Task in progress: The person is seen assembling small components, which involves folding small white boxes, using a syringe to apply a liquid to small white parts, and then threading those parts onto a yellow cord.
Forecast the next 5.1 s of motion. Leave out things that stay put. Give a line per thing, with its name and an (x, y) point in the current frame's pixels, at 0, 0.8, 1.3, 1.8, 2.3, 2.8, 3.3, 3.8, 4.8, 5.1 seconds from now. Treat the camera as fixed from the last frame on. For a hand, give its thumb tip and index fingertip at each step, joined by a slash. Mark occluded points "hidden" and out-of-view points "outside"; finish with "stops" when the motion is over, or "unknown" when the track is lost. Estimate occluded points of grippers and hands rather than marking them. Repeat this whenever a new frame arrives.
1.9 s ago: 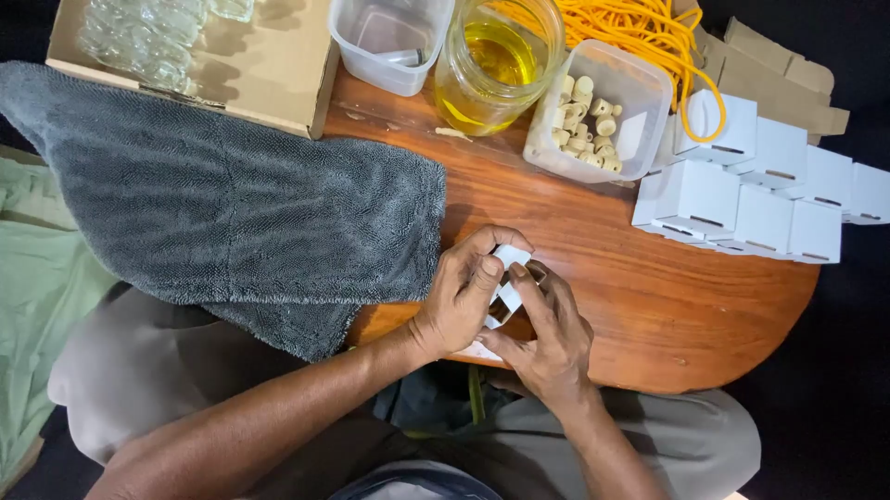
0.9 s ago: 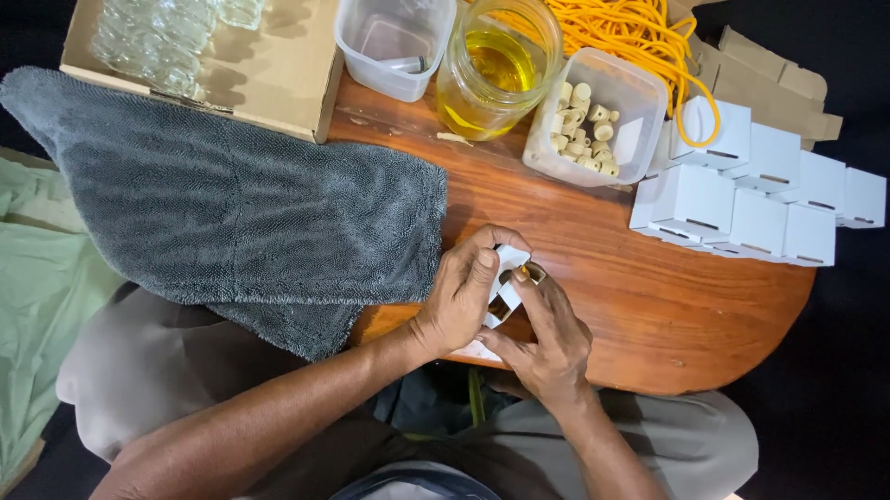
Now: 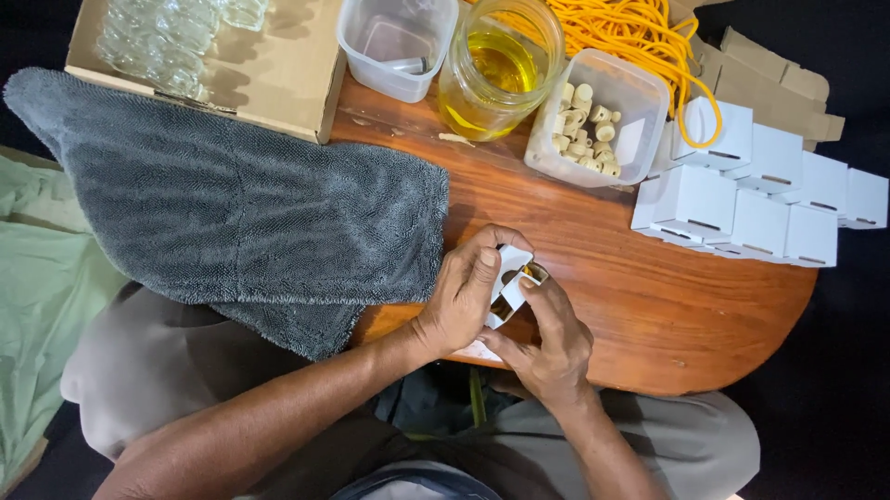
small white cardboard box: (508, 285) (507, 285) (509, 285) (520, 291) (520, 284) (520, 283) (522, 259) (518, 239) (541, 268) (543, 278)
left hand: (486, 250)/(532, 251) (489, 244)/(532, 244) (497, 254)/(535, 248) (557, 327)/(547, 255) (513, 244)/(533, 240) (496, 250)/(527, 241) (511, 261)/(514, 224) (504, 229)/(505, 212) (532, 275)/(526, 251) (533, 286)/(529, 257)
right hand: (480, 327)/(526, 283) (479, 325)/(522, 277) (476, 330)/(514, 283) (504, 319)/(535, 274) (494, 303)/(542, 253) (492, 305)/(555, 260) (510, 296)/(566, 248) (521, 283)/(536, 286) (561, 290)/(558, 276) (552, 299)/(570, 260)

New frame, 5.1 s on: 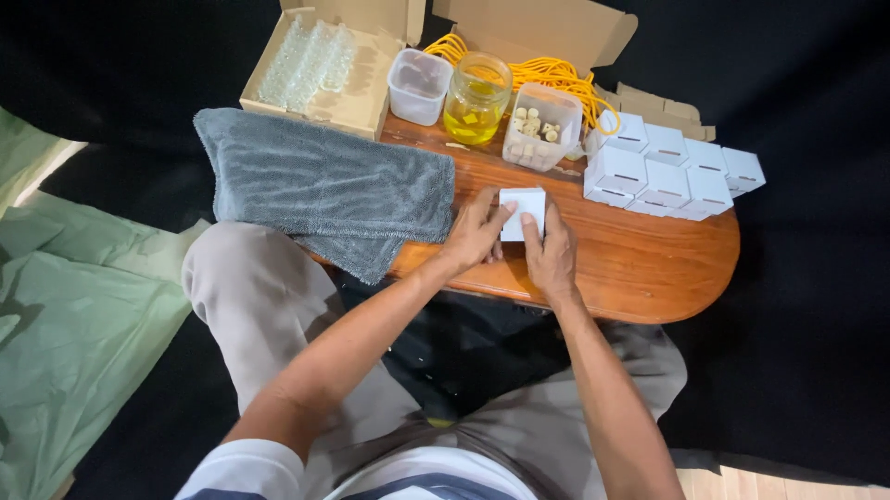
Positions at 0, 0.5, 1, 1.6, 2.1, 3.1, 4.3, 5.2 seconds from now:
small white cardboard box: (521, 214) (526, 213) (557, 223) (759, 217) (734, 213) (729, 207) stops
left hand: (513, 205)/(510, 201) (524, 200)/(516, 217) (504, 200)/(516, 213) (517, 210)/(513, 224) (517, 212)/(514, 225) (519, 218)/(517, 228) (521, 222)/(508, 236) (308, 95)/(308, 98)
right hand: (527, 213)/(536, 193) (550, 207)/(541, 193) (557, 230)/(591, 208) (781, 227)/(774, 221) (749, 210)/(749, 209) (778, 173)/(770, 173) (799, 170)/(776, 191) (336, 78)/(327, 67)

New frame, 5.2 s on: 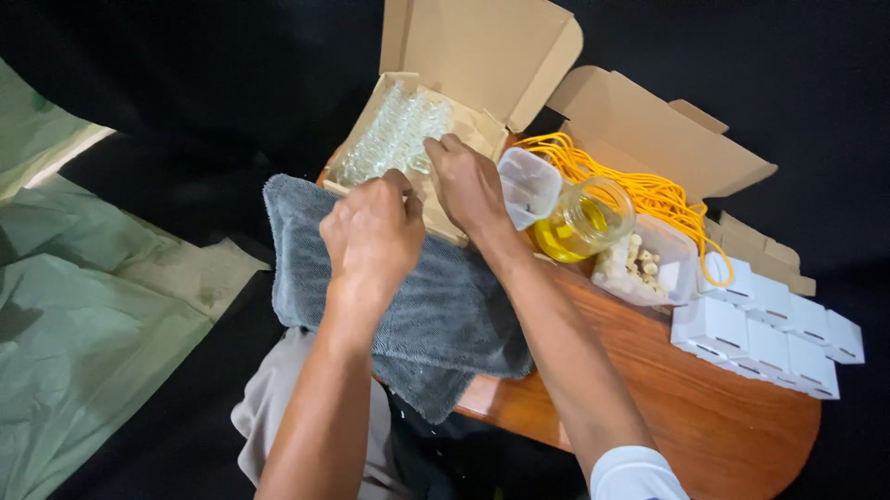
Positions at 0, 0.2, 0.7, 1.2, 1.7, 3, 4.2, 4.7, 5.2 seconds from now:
small clear glass bottle: hidden hidden (459, 170) (471, 209) (494, 289) (511, 286) hidden hidden hidden
gray microfiber towel: (403, 308) (403, 308) (403, 308) (403, 308) (390, 290) (395, 294) (404, 302) stops
left hand: (412, 203)/(406, 200) (411, 206)/(407, 195) (448, 201)/(419, 138) (480, 219)/(483, 206) (475, 291)/(476, 288) (513, 284)/(513, 274) (531, 303)/(515, 318) (532, 317)/(541, 300) (527, 304)/(525, 298)
right hand: (433, 166)/(425, 152) (427, 163)/(425, 156) (468, 170)/(466, 160) (534, 212)/(537, 232) (534, 295)/(533, 300) (530, 305)/(547, 277) (564, 301)/(554, 295) (567, 295)/(556, 290) (561, 293)/(550, 290)

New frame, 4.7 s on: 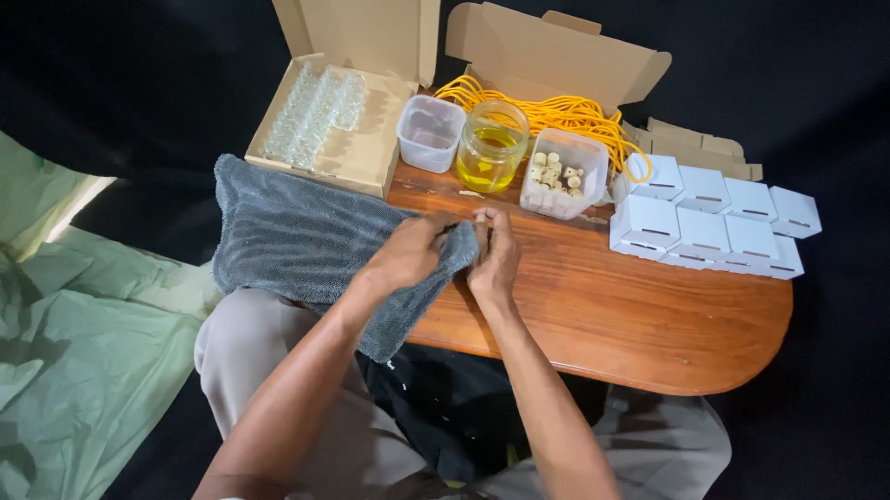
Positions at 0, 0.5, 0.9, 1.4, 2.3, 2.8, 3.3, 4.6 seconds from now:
small clear glass bottle: hidden hidden hidden hidden hidden (429, 195) (446, 189) (494, 222)
left hand: (445, 236)/(458, 223) (445, 229)/(449, 228) (446, 240)/(447, 217) (445, 222)/(439, 249) (451, 234)/(451, 231) (421, 191)/(428, 186) (438, 183)/(447, 179) (476, 234)/(485, 219)
right hand: (485, 216)/(475, 214) (484, 217)/(475, 217) (480, 222)/(475, 217) (480, 217)/(471, 213) (463, 218)/(468, 198) (488, 211)/(491, 208) (481, 206)/(475, 207) (459, 109)/(464, 105)

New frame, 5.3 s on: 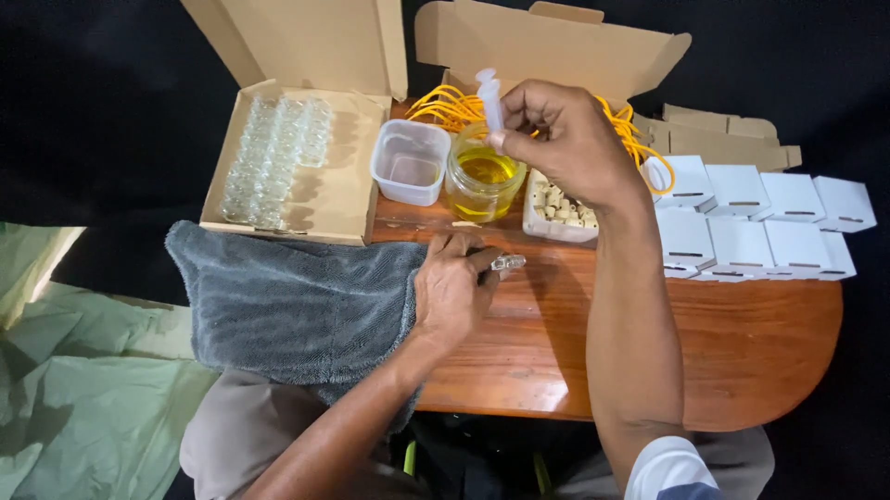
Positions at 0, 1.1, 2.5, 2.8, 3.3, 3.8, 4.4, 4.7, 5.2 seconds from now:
plastic syringe: (492, 111) (495, 122) hidden hidden hidden (496, 152) (503, 144) (508, 133) (508, 122)
left hand: (494, 270)/(501, 256) (499, 148)/(495, 121) (491, 150)/(469, 160) (484, 152)/(467, 155) (482, 150)/(466, 149) (481, 156)/(468, 159) (479, 162)/(478, 167) (499, 154)/(490, 154) (498, 149)/(496, 128)
right hand: (491, 140)/(493, 129) (490, 132)/(495, 114) (508, 148)/(515, 153) (533, 152)/(519, 149) (513, 142)/(517, 146) (510, 126)/(514, 126) (517, 112)/(524, 115) (544, 97)/(538, 101) (497, 125)/(507, 126)

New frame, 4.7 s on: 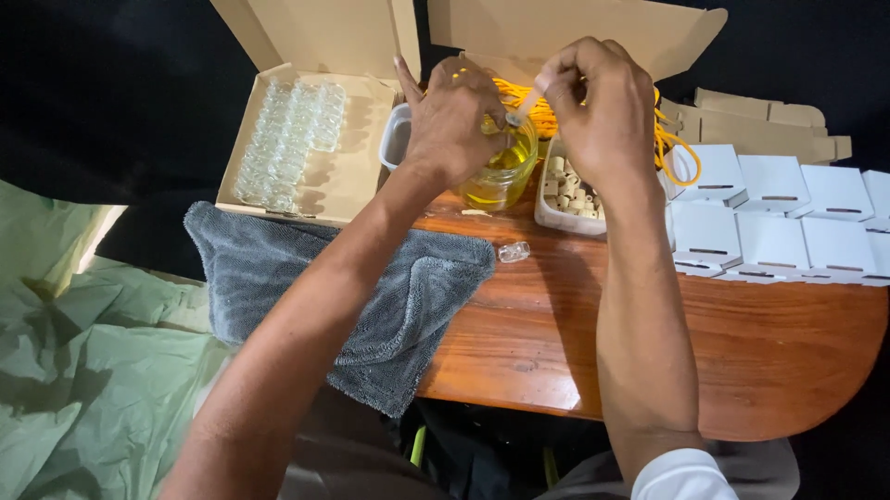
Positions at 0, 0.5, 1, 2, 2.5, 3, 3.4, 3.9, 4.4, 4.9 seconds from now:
small clear glass bottle: (513, 253) (513, 253) (513, 253) (529, 257) (538, 264) stops
plastic syringe: (517, 117) (515, 104) (541, 87) (614, 193) (612, 213) (609, 216) (604, 217) (598, 218) stops
left hand: (509, 140)/(500, 139) (507, 133)/(505, 112) (517, 274)/(507, 225) (535, 271)/(537, 249) (539, 275)/(541, 252) (541, 269)/(540, 247) (541, 271)/(540, 248) (538, 272)/(540, 250) (540, 275)/(533, 260) (539, 275)/(527, 270)
right hand: (554, 78)/(547, 82) (504, 107)/(514, 108) (534, 96)/(550, 102) (619, 188)/(666, 143) (601, 217)/(697, 177) (597, 215)/(689, 173) (588, 217)/(680, 172) (584, 218)/(663, 171) (582, 220)/(652, 172) (584, 219)/(651, 170)

